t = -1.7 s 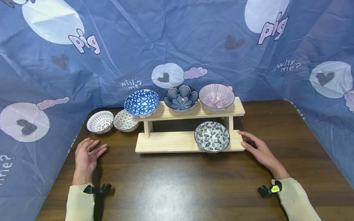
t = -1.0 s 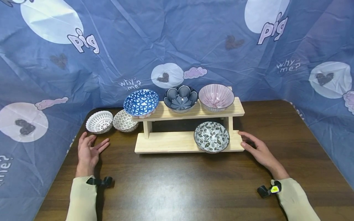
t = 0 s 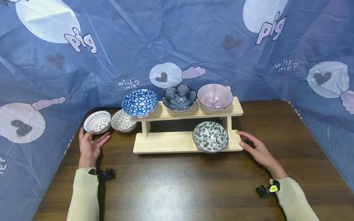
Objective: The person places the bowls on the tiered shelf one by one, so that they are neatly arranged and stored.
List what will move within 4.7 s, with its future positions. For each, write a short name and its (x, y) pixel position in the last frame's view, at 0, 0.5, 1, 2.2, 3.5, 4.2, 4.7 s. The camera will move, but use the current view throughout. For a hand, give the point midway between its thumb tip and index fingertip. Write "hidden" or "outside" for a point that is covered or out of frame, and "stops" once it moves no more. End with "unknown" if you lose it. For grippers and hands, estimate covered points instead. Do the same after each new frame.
white bowl with radial dash pattern: (97, 122) (98, 122) (98, 122) (92, 128) (92, 133) (102, 137) (108, 139)
left hand: (91, 126) (92, 124) (92, 124) (88, 129) (87, 134) (94, 137) (99, 138)

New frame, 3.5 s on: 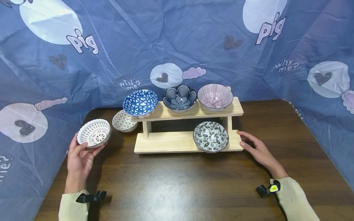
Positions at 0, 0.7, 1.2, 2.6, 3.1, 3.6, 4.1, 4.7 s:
white bowl with radial dash pattern: (94, 133) (103, 137) (109, 138) (132, 140) (146, 140) (157, 139) (166, 138) (173, 138)
left hand: (89, 134) (96, 137) (101, 138) (122, 138) (135, 137) (145, 136) (155, 136) (161, 136)

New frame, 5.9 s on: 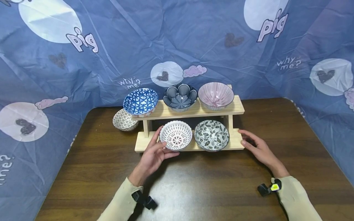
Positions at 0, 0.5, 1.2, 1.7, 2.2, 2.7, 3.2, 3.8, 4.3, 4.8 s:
left hand: (163, 134) (157, 133) (127, 135) (111, 137) (108, 135) (112, 131) (114, 128) (117, 124) stops

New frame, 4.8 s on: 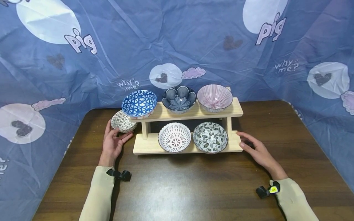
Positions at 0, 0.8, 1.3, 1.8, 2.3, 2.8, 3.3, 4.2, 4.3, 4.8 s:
cream bowl with checkered pattern: (124, 122) (122, 123) (119, 125) (114, 128) (111, 131) (110, 133) (112, 136) (127, 142) (129, 143) (136, 142)
left hand: (116, 123) (114, 125) (111, 128) (105, 129) (101, 132) (100, 133) (101, 137) (114, 142) (117, 142) (123, 141)

